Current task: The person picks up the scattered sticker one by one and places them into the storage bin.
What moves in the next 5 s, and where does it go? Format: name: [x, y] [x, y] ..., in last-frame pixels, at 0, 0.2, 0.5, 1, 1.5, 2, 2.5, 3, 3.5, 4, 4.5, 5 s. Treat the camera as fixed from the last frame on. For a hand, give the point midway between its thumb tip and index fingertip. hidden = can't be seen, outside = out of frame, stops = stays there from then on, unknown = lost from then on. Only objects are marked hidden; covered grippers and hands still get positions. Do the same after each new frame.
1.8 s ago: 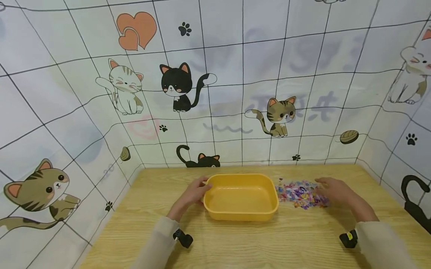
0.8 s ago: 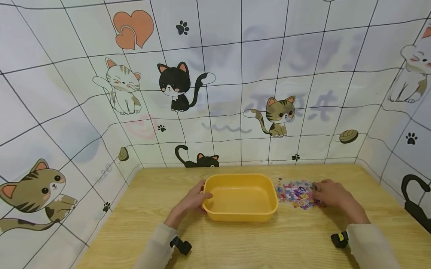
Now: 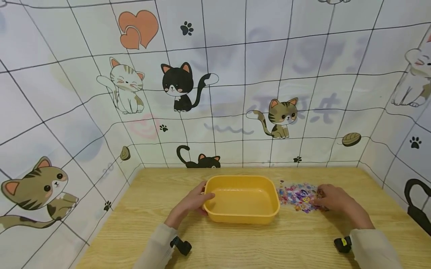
clear sticker sheet with purple cartoon figures: [302, 195] [302, 195] [302, 195] [302, 195] [302, 195] [303, 193] [303, 193] [306, 189] [310, 181] [303, 178] [293, 177] [286, 175]
right hand: [318, 196] [318, 197] [319, 201] [320, 201] [316, 196] [316, 197] [320, 201] [321, 192] [326, 181] [319, 177] [310, 174] [303, 172]

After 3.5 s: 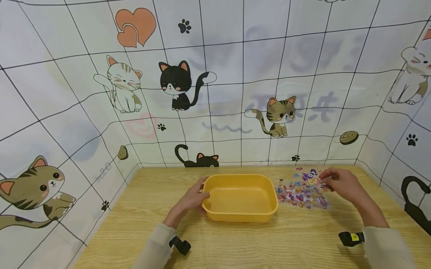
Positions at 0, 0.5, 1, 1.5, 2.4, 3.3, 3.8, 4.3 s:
clear sticker sheet with purple cartoon figures: [308, 179] [301, 176] [292, 175] [284, 173] [266, 171] [263, 182] [253, 185] [246, 191]
right hand: [324, 179] [317, 175] [309, 172] [301, 171] [282, 170] [272, 174] [261, 178] [255, 183]

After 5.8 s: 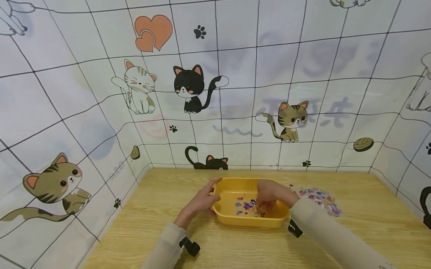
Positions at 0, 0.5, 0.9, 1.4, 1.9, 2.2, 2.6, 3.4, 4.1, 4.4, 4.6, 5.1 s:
right hand: [262, 205] [262, 202] [267, 193] [294, 185] [316, 184] [324, 183] [329, 191] unknown

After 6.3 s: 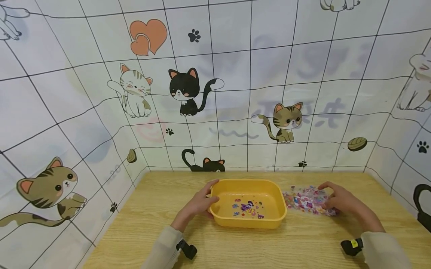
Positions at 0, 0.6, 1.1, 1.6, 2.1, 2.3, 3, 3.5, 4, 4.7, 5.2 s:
clear sticker sheet with small multicolored stickers: [312, 197] [313, 190] [313, 183] [309, 179] [301, 177] [295, 178] [285, 180] [283, 183] [283, 186] [263, 188] [250, 194]
right hand: [323, 197] [326, 188] [325, 182] [322, 177] [314, 175] [309, 176] [299, 179] [295, 180] [292, 180] [268, 182] [249, 184]

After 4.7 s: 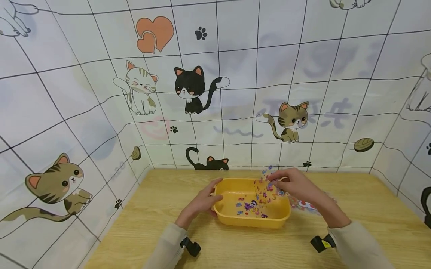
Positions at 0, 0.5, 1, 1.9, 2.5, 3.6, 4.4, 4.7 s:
clear sticker sheet with small multicolored stickers: [268, 188] [254, 193] [252, 197] [246, 205] stops
right hand: [273, 182] [254, 183] [253, 188] [261, 197] [260, 203] [258, 197] [289, 192] [301, 192]

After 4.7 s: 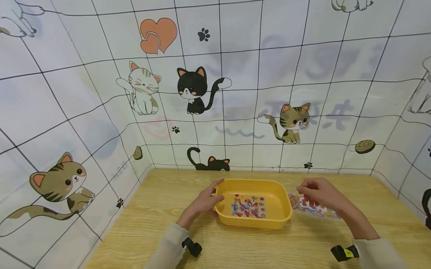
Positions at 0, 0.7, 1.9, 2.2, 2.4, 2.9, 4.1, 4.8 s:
right hand: [302, 192] [328, 203] [333, 208] [332, 208] unknown

